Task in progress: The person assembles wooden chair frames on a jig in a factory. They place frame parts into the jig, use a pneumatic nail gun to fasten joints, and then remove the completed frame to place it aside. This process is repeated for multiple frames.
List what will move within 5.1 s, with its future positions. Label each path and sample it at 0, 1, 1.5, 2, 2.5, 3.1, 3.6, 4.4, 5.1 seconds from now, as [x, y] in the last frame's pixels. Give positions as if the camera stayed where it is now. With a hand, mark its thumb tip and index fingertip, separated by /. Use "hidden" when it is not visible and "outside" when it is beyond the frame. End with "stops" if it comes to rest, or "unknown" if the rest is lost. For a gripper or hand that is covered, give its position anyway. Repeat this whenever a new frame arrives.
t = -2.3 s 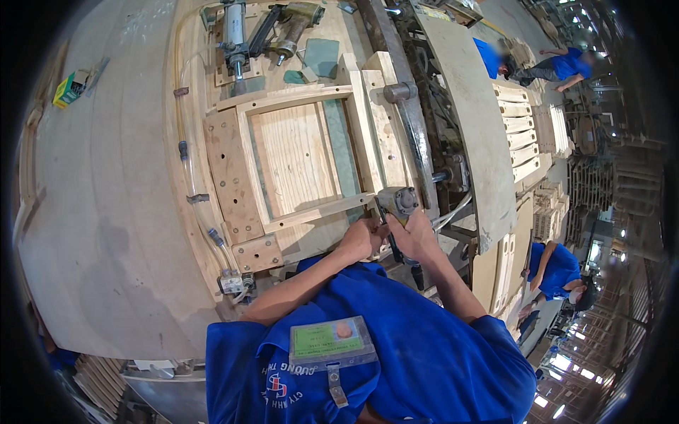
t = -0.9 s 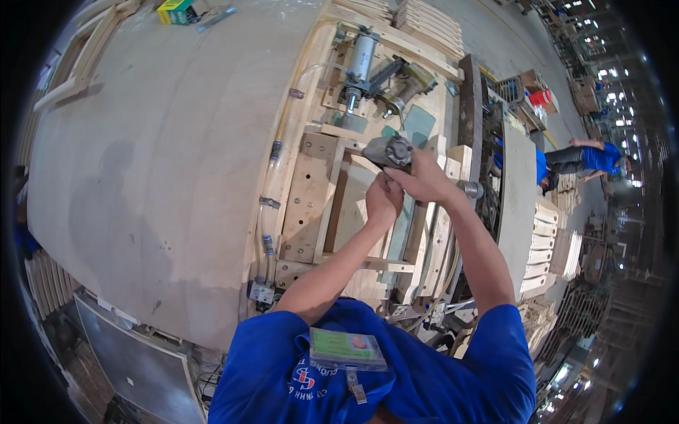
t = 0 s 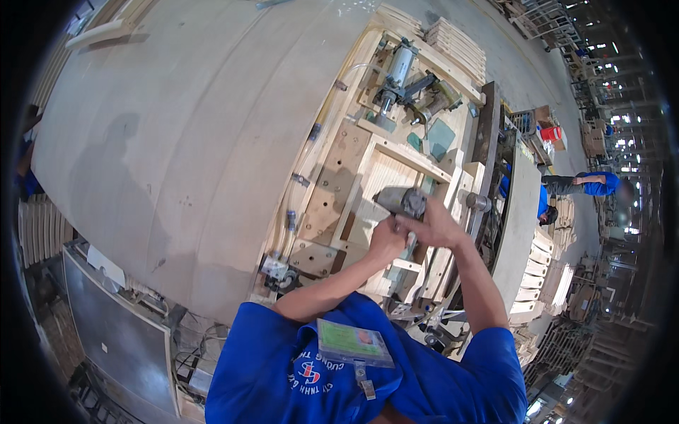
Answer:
grey pneumatic nail gun with air hose: [403, 204] [376, 242] [508, 297] [500, 297] [497, 303] stops
wooden chair frame: [390, 207] [390, 207] [390, 207] [399, 211] [387, 203] [453, 219] [248, 188] [151, 192] [87, 338]
left hand: [402, 222]/[405, 225] [380, 262]/[385, 266] [317, 270]/[315, 267] [384, 269]/[386, 254] [377, 260]/[380, 249] [440, 246]/[439, 222] [150, 191]/[165, 208] [234, 199]/[208, 177] [85, 190]/[74, 184]
right hand: [399, 221]/[400, 195] [376, 259]/[377, 244] [503, 294]/[510, 289] [491, 295]/[506, 288] [424, 326]/[419, 330] [457, 312]/[451, 313] [434, 293]/[431, 293] [404, 282]/[404, 278] [393, 291]/[394, 286]

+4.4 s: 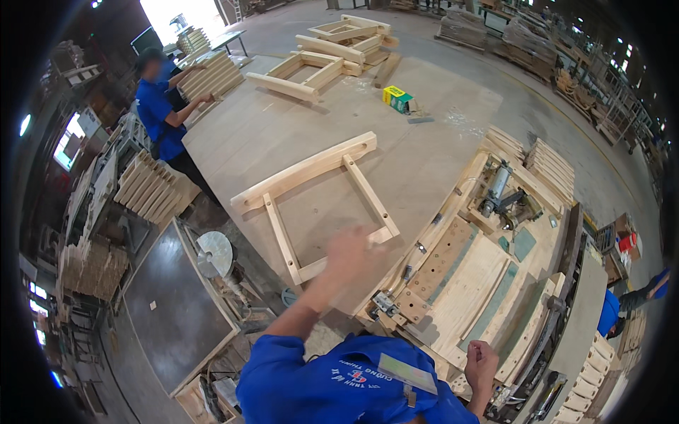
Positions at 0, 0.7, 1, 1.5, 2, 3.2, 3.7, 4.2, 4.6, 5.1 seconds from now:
wooden chair frame: [321, 212] [174, 273] [174, 273] [174, 273] [174, 273] [174, 273] [174, 273] [174, 273] [174, 273] hidden
wooden chair frame: hidden hidden hidden outside outside [514, 306] [488, 288] [491, 291] [499, 296] [496, 294]
left hand: [373, 243]/[360, 224] [253, 187]/[244, 177] [329, 218]/[324, 208] [460, 308]/[461, 299] [488, 376]/[491, 371] [471, 345]/[479, 332] [446, 323]/[447, 316] [441, 323]/[445, 313] [436, 313]/[442, 309] [472, 315]/[470, 309]
right hand: [472, 348]/[473, 346] [460, 356]/[462, 353] [447, 362]/[451, 357] outside outside [535, 317]/[540, 324] [500, 304]/[506, 310] [451, 334]/[463, 327] [455, 335]/[465, 327] [507, 395]/[521, 392]

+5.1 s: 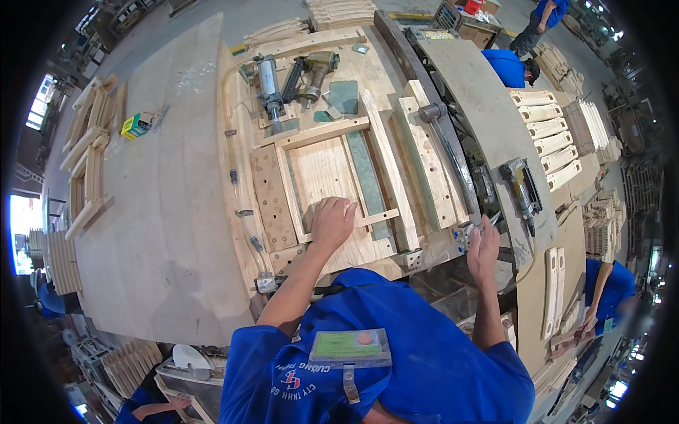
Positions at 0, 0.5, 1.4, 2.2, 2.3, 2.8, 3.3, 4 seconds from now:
wooden chair frame: [339, 178] [333, 179] [336, 184] [336, 179] [329, 181] [326, 182] [331, 178] [332, 183]
grey mallet: [443, 139] [424, 141] [449, 240] [380, 127] [377, 64] [341, 96] [285, 141] [407, 135]
right hand: [473, 229]/[486, 213] [435, 181]/[443, 160] [442, 257]/[435, 255] [382, 143]/[381, 161] [387, 87]/[381, 114] [364, 121]/[366, 147] [308, 152]/[320, 168] [425, 157]/[432, 146]

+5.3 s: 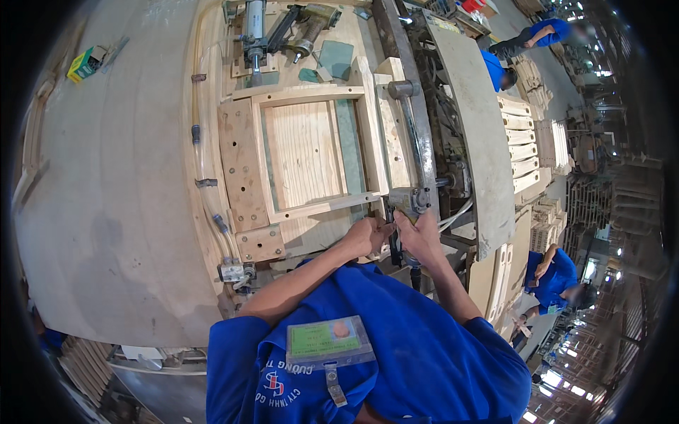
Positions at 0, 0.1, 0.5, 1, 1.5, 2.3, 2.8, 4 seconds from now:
grey pneumatic nail gun with air hose: [406, 212] [406, 211] [405, 211] [397, 108] [391, 94] [279, 87] [288, 97] [299, 199]
left hand: [394, 225]/[383, 240] [393, 225]/[381, 239] [391, 225]/[382, 234] [385, 147]/[377, 149] [380, 132]/[375, 135] [311, 108]/[313, 106] [316, 113]/[320, 114] [333, 198]/[343, 202]
right hand: [397, 216]/[400, 209] [395, 216]/[400, 208] [394, 214]/[400, 204] [382, 114]/[387, 112] [374, 97]/[382, 100] [284, 104]/[278, 72] [290, 115]/[284, 90] [304, 215]/[293, 198]

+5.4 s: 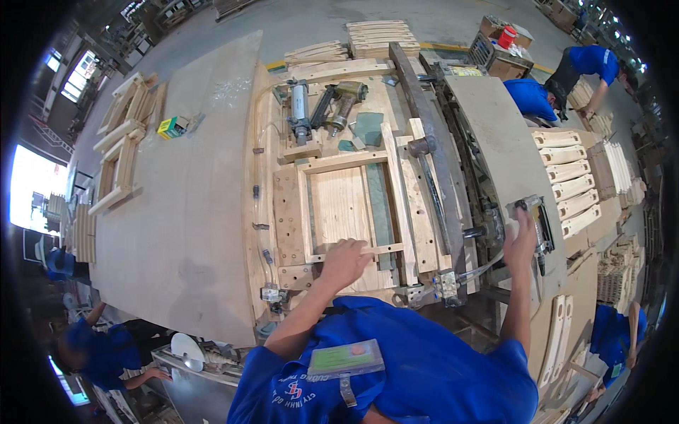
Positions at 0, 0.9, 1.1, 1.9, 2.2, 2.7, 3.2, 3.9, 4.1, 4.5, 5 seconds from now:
wooden chair frame: [351, 209] [357, 198] [339, 179] [164, 289] [130, 277] [166, 391] stops
wooden chair frame: hidden hidden hidden hidden hidden hidden [474, 421] [472, 413] [474, 394] [465, 282] [359, 198]
left hand: [370, 254]/[364, 244] [383, 242]/[375, 228] [345, 196]/[336, 181] [167, 309]/[178, 308] [136, 292]/[149, 297] [192, 215]/[189, 204] [366, 219]/[366, 205] [404, 263]/[404, 253] [398, 272]/[401, 261] [407, 330]/[414, 310] [367, 252]/[364, 242]
right hand: [509, 230]/[515, 213] [460, 275]/[457, 274] [461, 263]/[459, 261] [400, 260]/[400, 257] [407, 274]/[407, 270] [403, 319]/[408, 310] [496, 392]/[506, 383] [501, 404]/[508, 396] [515, 394]/[525, 388] [535, 271]/[550, 259] [409, 178]/[425, 168]

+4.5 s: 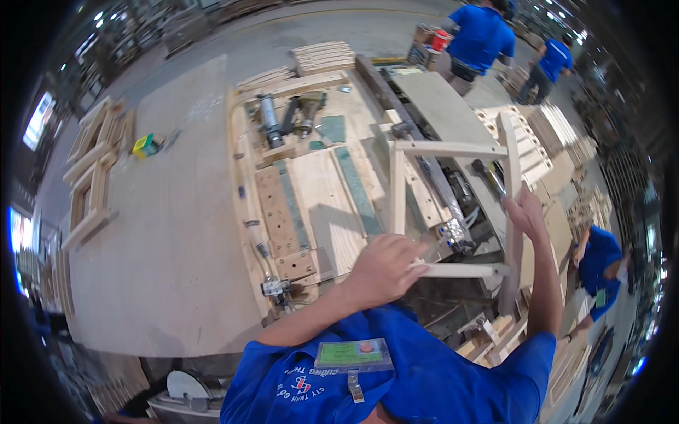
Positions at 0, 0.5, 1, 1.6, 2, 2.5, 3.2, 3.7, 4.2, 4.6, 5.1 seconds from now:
wooden chair frame: [454, 209] [337, 183] [331, 194] stops
grey mallet: [416, 154] [416, 154] [416, 154] [416, 154] [416, 154] [416, 154] [402, 149] [410, 227] [389, 115] [338, 77] [320, 145]
left hand: [421, 266]/[421, 243] [354, 231]/[348, 223] [348, 238]/[341, 231] [305, 251]/[300, 243] [336, 219]/[333, 216] stops
right hand: [505, 202]/[515, 192] [376, 161]/[387, 152] [363, 179]/[370, 165] [350, 242]/[351, 233] [433, 234]/[438, 217] [436, 206]/[444, 188] [407, 161]/[403, 171] [410, 242]/[412, 254] [382, 134]/[383, 146] [338, 106]/[338, 132] [331, 159]/[337, 174]

